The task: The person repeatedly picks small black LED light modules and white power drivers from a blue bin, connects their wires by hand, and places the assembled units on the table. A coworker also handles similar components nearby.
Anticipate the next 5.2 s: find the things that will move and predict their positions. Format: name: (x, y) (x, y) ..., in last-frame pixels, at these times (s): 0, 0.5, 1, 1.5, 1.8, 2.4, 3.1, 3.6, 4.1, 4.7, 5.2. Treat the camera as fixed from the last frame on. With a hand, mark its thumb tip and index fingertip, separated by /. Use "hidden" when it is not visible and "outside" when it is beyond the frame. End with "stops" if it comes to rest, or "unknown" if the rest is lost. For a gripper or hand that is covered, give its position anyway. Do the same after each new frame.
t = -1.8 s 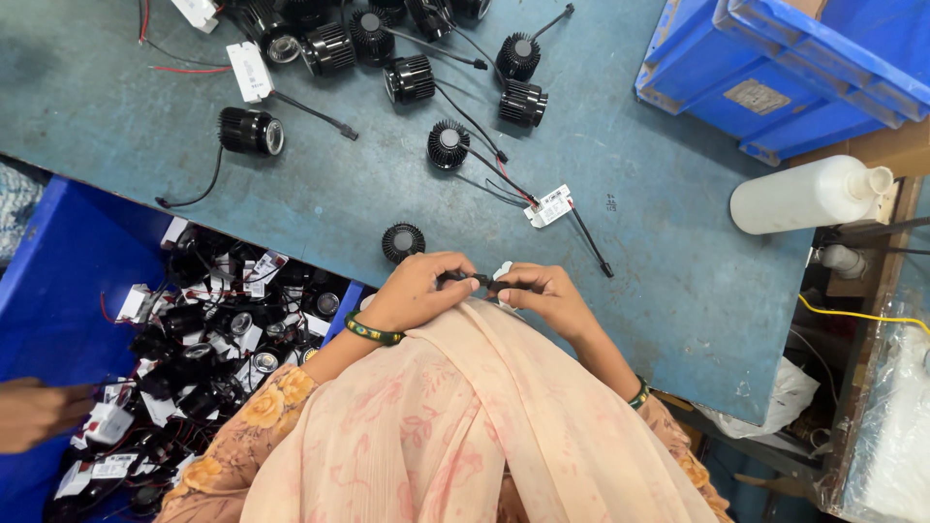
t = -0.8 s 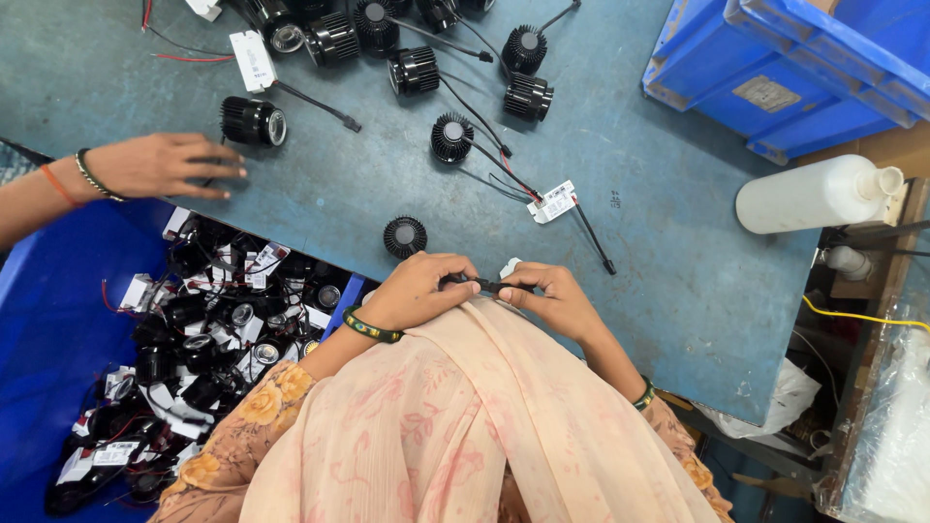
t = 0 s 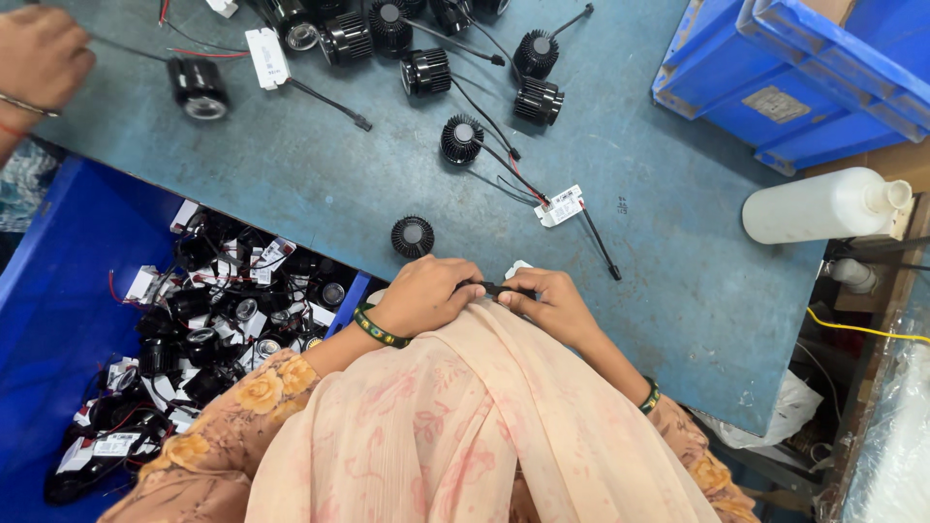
black LED module: (413, 237) (413, 237) (415, 235) (415, 231) (352, 283) hidden hidden hidden hidden hidden hidden
white power driver: (517, 270) (518, 268) (519, 268) (438, 245) (373, 228) (193, 279) (237, 268) hidden hidden hidden hidden
black LED module: (462, 138) (462, 138) (462, 138) (462, 138) (462, 138) (462, 138) (462, 138) (462, 138) (462, 138) (452, 144) (475, 163)
white power driver: (561, 206) (561, 206) (561, 206) (561, 206) (561, 206) (561, 206) (561, 206) (561, 206) (561, 206) (582, 243) (627, 285)
left hand: (481, 290)/(477, 286) (481, 288)/(476, 284) (476, 293)/(477, 248) (480, 270)/(474, 258) (350, 240)/(346, 242) (160, 258)/(182, 261) (234, 262)/(229, 260) (280, 268)/(258, 270) (281, 217)/(267, 205) (530, 200)/(532, 180) (508, 208)/(507, 204)
right hand: (503, 297)/(502, 293) (500, 294)/(499, 294) (505, 288)/(502, 285) (501, 271)/(497, 263) (503, 253)/(496, 228) (494, 252)/(488, 233) (493, 268)/(487, 250) (510, 278)/(510, 263) (608, 264)/(622, 255) (634, 282)/(643, 279) (647, 273)/(646, 267)

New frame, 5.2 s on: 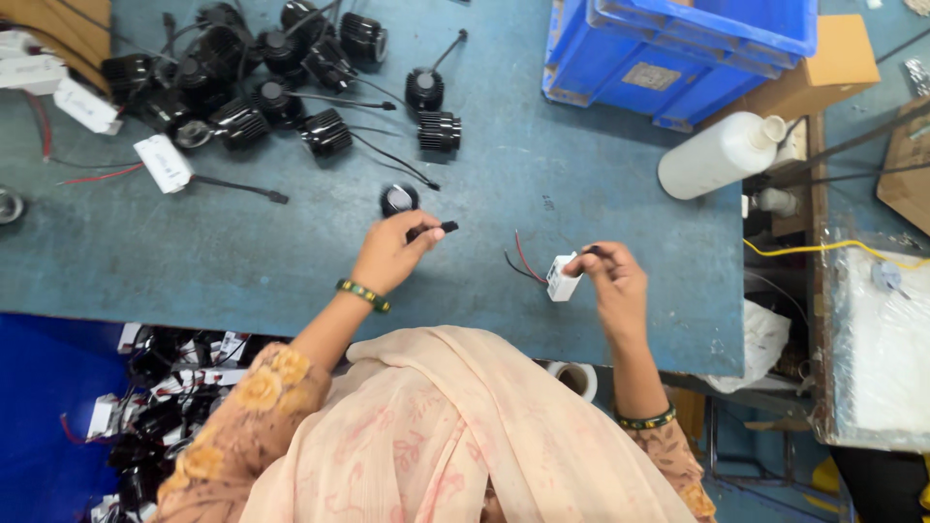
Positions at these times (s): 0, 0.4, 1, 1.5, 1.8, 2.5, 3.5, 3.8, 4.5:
black LED module: (398, 202) (405, 293) (399, 285) stops
white power driver: (564, 278) (485, 297) (484, 297) (491, 308) (491, 306) (495, 321) (489, 326) (485, 329) (474, 320)
left hand: (441, 235)/(440, 231) (435, 286)/(435, 283) (441, 297)/(441, 287) (446, 298)/(446, 291) (446, 297)/(445, 289) (453, 312)/(448, 302) (451, 314)/(446, 307) stops
right hand: (587, 257)/(585, 252) (496, 279)/(476, 265) (489, 293)/(480, 285) (490, 293)/(484, 282) (490, 292)/(485, 274) (483, 304)/(477, 306) (478, 306)/(472, 304) stops

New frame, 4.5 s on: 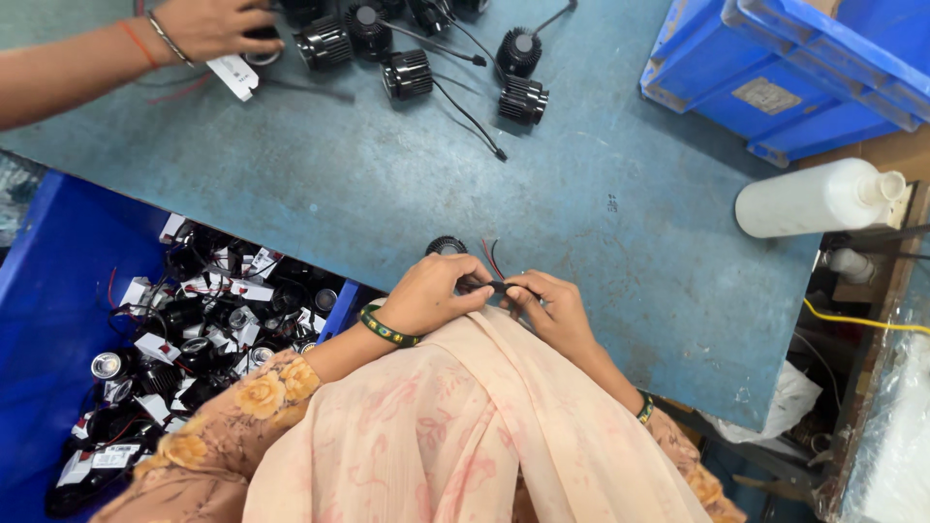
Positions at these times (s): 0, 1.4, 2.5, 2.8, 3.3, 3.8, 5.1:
white power driver: (509, 304) (160, 432) hidden hidden hidden hidden hidden
black LED module: (408, 74) (408, 74) (408, 74) (408, 74) (408, 74) (408, 74) (443, 99)
white power driver: (234, 74) (234, 74) (234, 74) (234, 74) (234, 74) (234, 74) (396, 273)
left hand: (487, 292)/(481, 285) (110, 462)/(116, 464) (40, 516)/outside (103, 394)/(86, 398) (257, 268)/(254, 257) (348, 104)/(338, 67) (400, 228)/(401, 219)
right hand: (510, 287)/(501, 284) (435, 255)/(428, 239) (381, 322)/(363, 314) (377, 330)/(374, 312) (415, 321)/(414, 301) (484, 319)/(483, 303) (527, 166)/(535, 163)

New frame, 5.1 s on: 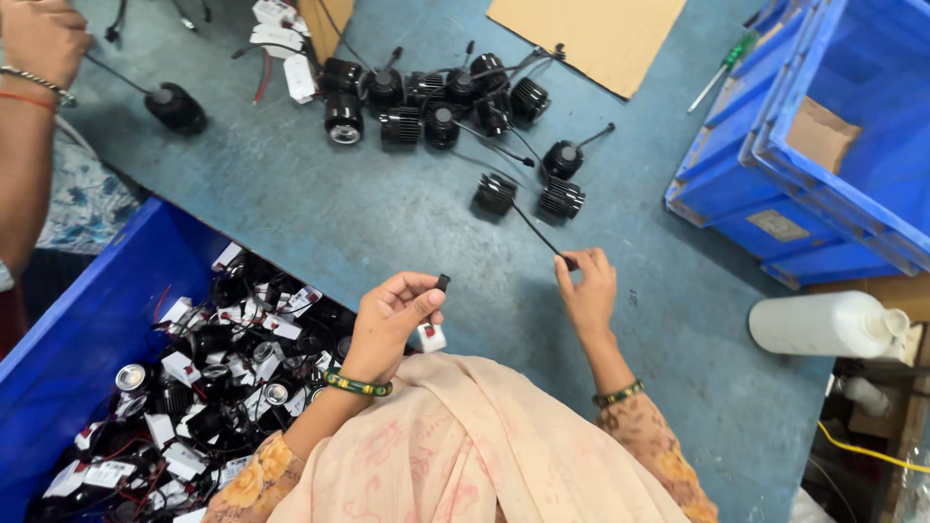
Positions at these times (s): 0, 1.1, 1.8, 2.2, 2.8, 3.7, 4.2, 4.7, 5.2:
black LED module: (496, 195) (554, 309) (563, 313) (563, 315) (563, 317) (563, 317) (563, 317) (561, 323) (569, 320)
white power driver: (430, 337) (475, 344) (474, 310) (476, 314) (479, 314) (478, 316) (480, 314) (483, 321) (504, 324)
left hand: (440, 297)/(442, 289) (493, 330)/(496, 323) (505, 346)/(505, 340) (508, 352)/(509, 348) (510, 355)/(509, 349) (516, 360)/(504, 346) (515, 360)/(503, 345) (516, 354)/(508, 339) (507, 347)/(504, 323)
right hand: (557, 258)/(564, 256) (531, 327)/(529, 322) (530, 353)/(533, 339) (531, 360)/(530, 351) (528, 361)/(531, 340) (530, 362)/(536, 326) (528, 361)/(535, 325) (594, 338)/(596, 326) (556, 324)/(591, 306)

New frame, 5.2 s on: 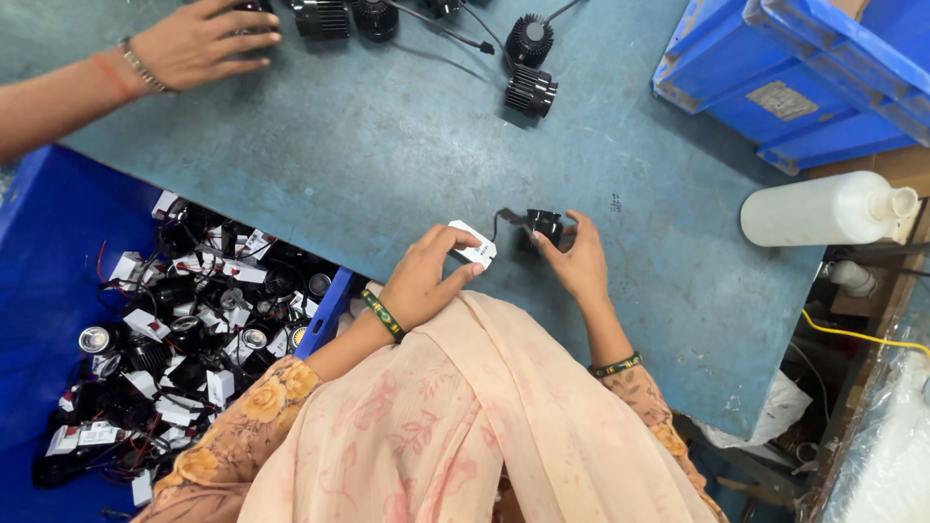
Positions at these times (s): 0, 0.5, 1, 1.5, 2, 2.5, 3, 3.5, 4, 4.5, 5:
black LED module: (549, 231) (554, 216) (421, 208) (293, 318) (211, 370) (250, 394) (257, 367) (257, 367) (257, 367) hidden hidden
white power driver: (471, 244) (486, 236) (352, 274) (299, 313) (207, 370) (263, 369) (265, 368) hidden hidden hidden hidden
left hand: (479, 268)/(474, 242) (481, 252)/(494, 222) (323, 253)/(337, 238) (310, 299)/(297, 282) (242, 353)/(206, 350) (287, 374)/(235, 362) (293, 367)/(242, 364) (297, 321)/(292, 311) (257, 270)/(258, 258) outside outside
right hand: (536, 236)/(572, 213) (545, 216)/(557, 204) (428, 235)/(433, 174) (325, 325)/(276, 292) (306, 325)/(268, 294) (415, 286)/(396, 265) (443, 289)/(431, 272) (395, 307)/(393, 293) (425, 266)/(423, 252) (499, 229)/(496, 238) (504, 264)/(502, 271)

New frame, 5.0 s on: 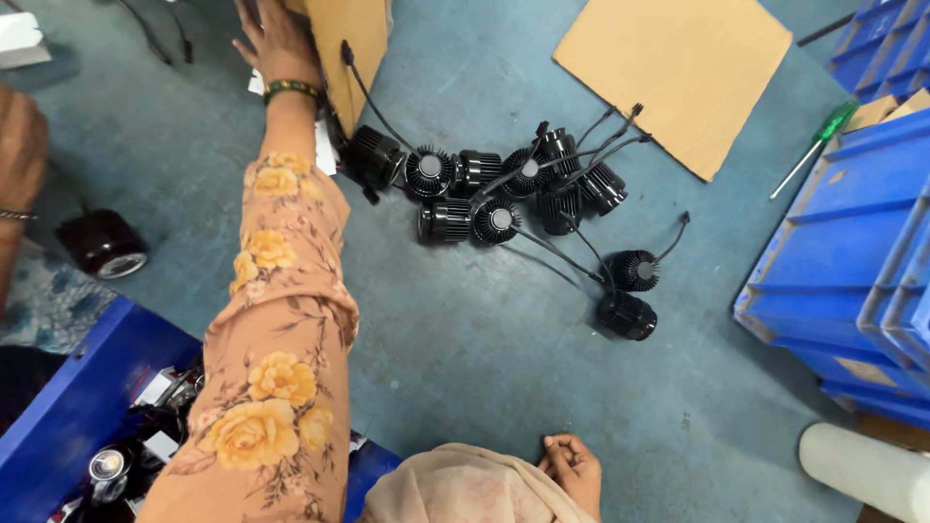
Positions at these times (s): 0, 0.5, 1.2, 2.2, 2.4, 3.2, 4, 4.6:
black LED module: (626, 315) (626, 315) (626, 315) (626, 315) (626, 315) (621, 389) (644, 467) (649, 480)
white power driver: (324, 148) (319, 211) (442, 422) (442, 434) stops
white power driver: hidden (291, 144) (433, 349) (440, 366) stops
white power driver: hidden (220, 196) (370, 430) (408, 444) stops
white power driver: hidden (225, 145) (369, 325) (384, 340) (387, 344) (287, 414) (495, 498) (533, 507)
left hand: (323, 44)/outside (310, 152)/(278, 101) (440, 340)/(420, 307) (435, 316)/(429, 306) (358, 316)/(358, 306) (188, 415)/(201, 401) (517, 494)/(519, 477) (541, 504)/(539, 487)
right hand: (549, 439)/(545, 445) (549, 432)/(544, 436) (549, 409)/(536, 416) (621, 453)/(612, 451) (606, 407)/(612, 393) (599, 390)/(630, 356) (544, 444)/(537, 429) (567, 484)/(559, 476)

